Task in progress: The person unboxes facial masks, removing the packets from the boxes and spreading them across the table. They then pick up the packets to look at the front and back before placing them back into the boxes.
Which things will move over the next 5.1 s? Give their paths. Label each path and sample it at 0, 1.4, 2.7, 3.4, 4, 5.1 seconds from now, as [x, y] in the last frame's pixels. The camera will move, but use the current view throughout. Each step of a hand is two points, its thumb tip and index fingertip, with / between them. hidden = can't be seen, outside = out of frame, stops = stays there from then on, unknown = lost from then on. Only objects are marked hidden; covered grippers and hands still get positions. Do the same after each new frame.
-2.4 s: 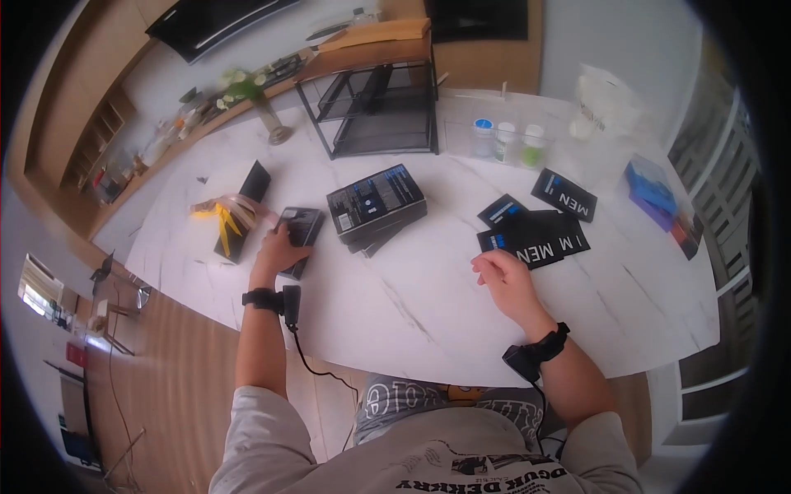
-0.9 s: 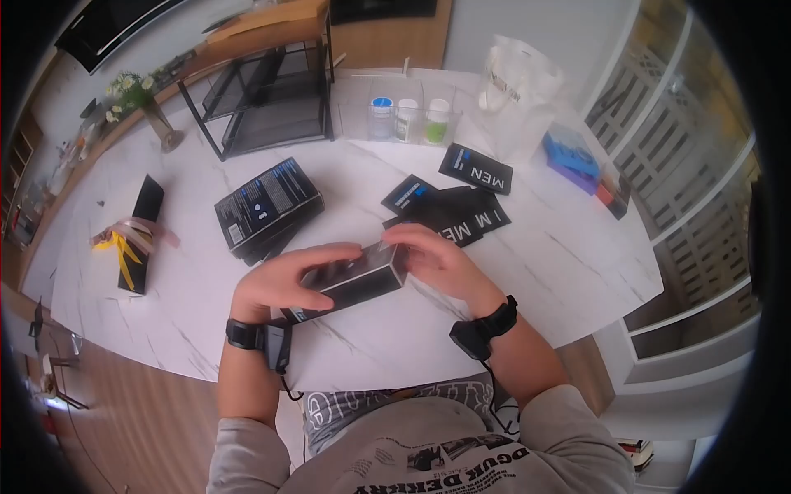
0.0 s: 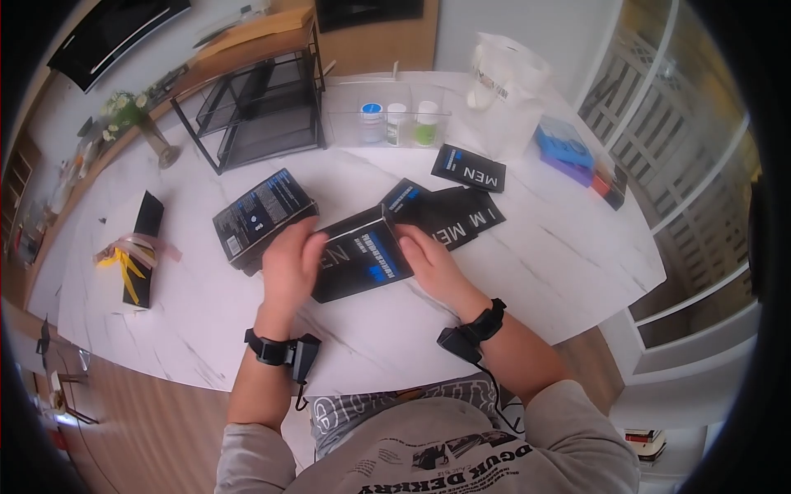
black MEN facial mask box: [358, 254] [359, 267] [257, 209] [243, 219] stops
bunch of black facial mask packets: [439, 222] [439, 222] [439, 222] [422, 236] [385, 291] [365, 221]
left hand: [327, 239]/[314, 221] [364, 306]/[366, 236] [271, 235]/[265, 168] [364, 274]/[367, 271] [362, 276]/[358, 271] [349, 251]/[351, 236]
right hand: [402, 241]/[394, 229] [386, 266]/[379, 233] [387, 269]/[375, 251] [428, 237]/[443, 198] [412, 275]/[395, 238] [442, 214]/[443, 202]

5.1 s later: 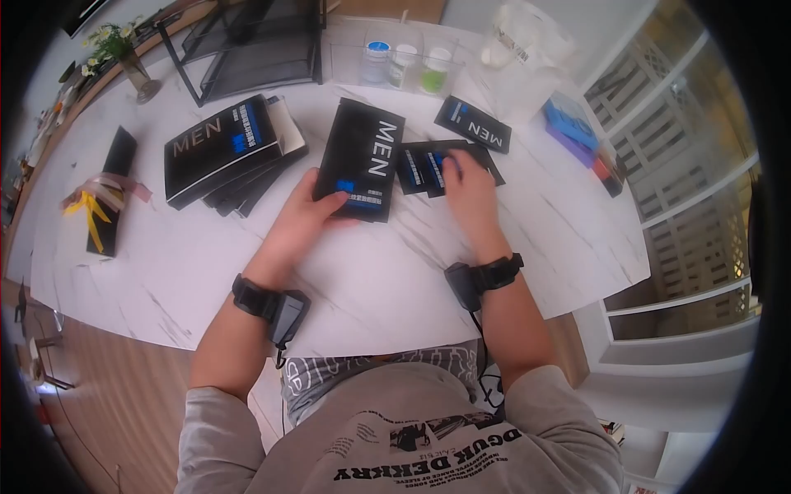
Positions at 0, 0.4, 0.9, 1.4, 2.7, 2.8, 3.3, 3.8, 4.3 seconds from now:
bunch of black facial mask packets: [362, 161] [370, 152] [368, 146] [396, 146] [385, 146] [384, 146] [383, 144] [379, 137] [375, 135]
left hand: [342, 192]/[345, 175] [340, 184]/[355, 170] [346, 192]/[351, 169] [352, 196]/[361, 184] [350, 197]/[360, 182] [349, 197]/[359, 182] [345, 193]/[358, 172] [338, 188]/[353, 168] [338, 187]/[349, 168]
right hand: [449, 163]/[450, 152] [397, 204]/[381, 181] [401, 189]/[412, 143] [414, 174]/[410, 166] stops

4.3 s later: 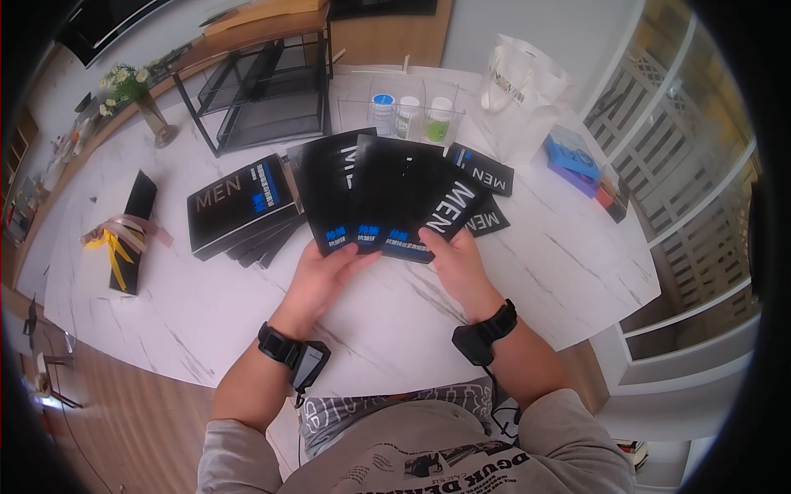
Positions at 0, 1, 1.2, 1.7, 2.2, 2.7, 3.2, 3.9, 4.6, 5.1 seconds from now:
left hand: [351, 244]/[360, 226] [350, 240]/[361, 227] [353, 242]/[362, 227] [362, 255]/[368, 236] [368, 257]/[376, 243] [355, 244]/[363, 231] [355, 247]/[361, 232] unknown
right hand: [424, 230]/[418, 217] [424, 232]/[418, 223] [425, 231]/[419, 218] [421, 233]/[418, 218] [412, 242]/[408, 225] [428, 228]/[421, 216] [425, 229]/[418, 219] [427, 227]/[420, 217] [416, 236]/[411, 228] [413, 240]/[408, 228]

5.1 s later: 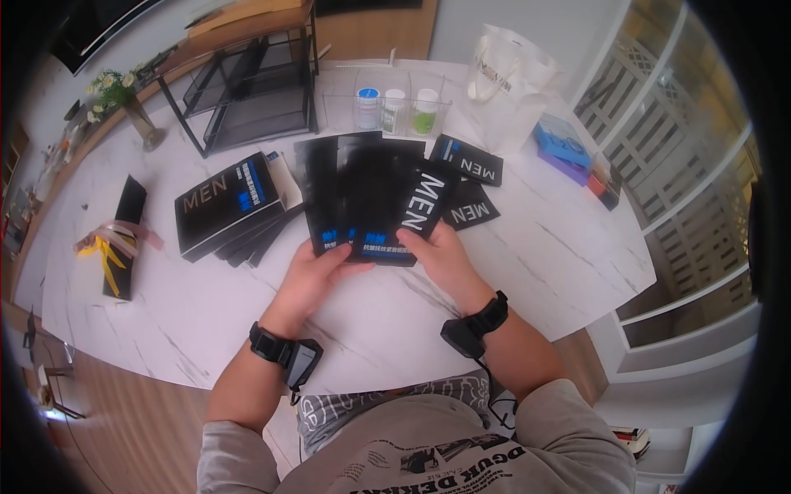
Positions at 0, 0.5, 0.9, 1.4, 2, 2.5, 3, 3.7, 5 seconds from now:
bunch of black facial mask packets: [372, 199] [375, 192] [370, 193] [368, 192] [404, 207] [401, 205] [380, 210] [381, 210] [376, 220]
left hand: [344, 244]/[355, 227] [342, 242]/[350, 225] [343, 242]/[349, 224] [339, 242]/[348, 223] [398, 305]/[393, 236] [369, 267]/[362, 223] [355, 248]/[371, 233] [358, 253]/[365, 239] [360, 260]/[369, 243]
right hand: [400, 233]/[395, 221] [414, 220]/[410, 207] [408, 226]/[404, 216] [401, 231]/[400, 214] [378, 295]/[373, 240] [401, 244]/[392, 225] [403, 234]/[401, 202] [411, 225]/[406, 206] [407, 230]/[399, 212]

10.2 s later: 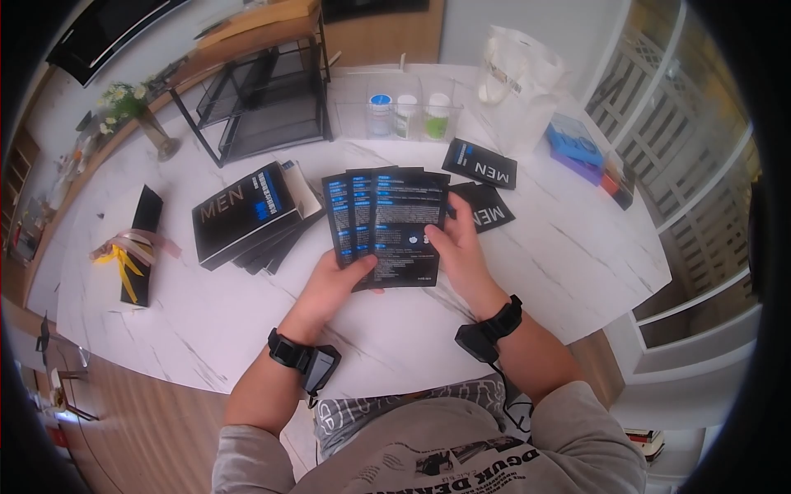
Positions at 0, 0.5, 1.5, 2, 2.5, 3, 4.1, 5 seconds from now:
bunch of black facial mask packets: [387, 228] [386, 227] [393, 258] [394, 254] [386, 258] [359, 250] [390, 225] [382, 214]
left hand: [374, 258]/[381, 250] [371, 255]/[379, 245] [326, 229]/[372, 240] [321, 222]/[372, 239] [315, 222]/[365, 239] [375, 279]/[374, 245] [361, 249]/[376, 240] [356, 245]/[361, 230]
right hand: [427, 228]/[436, 193] [415, 250]/[405, 229] [430, 231]/[410, 244] [448, 215]/[414, 233] [436, 221]/[416, 231] [383, 294]/[380, 257] [422, 248]/[413, 230] [426, 238]/[418, 221]

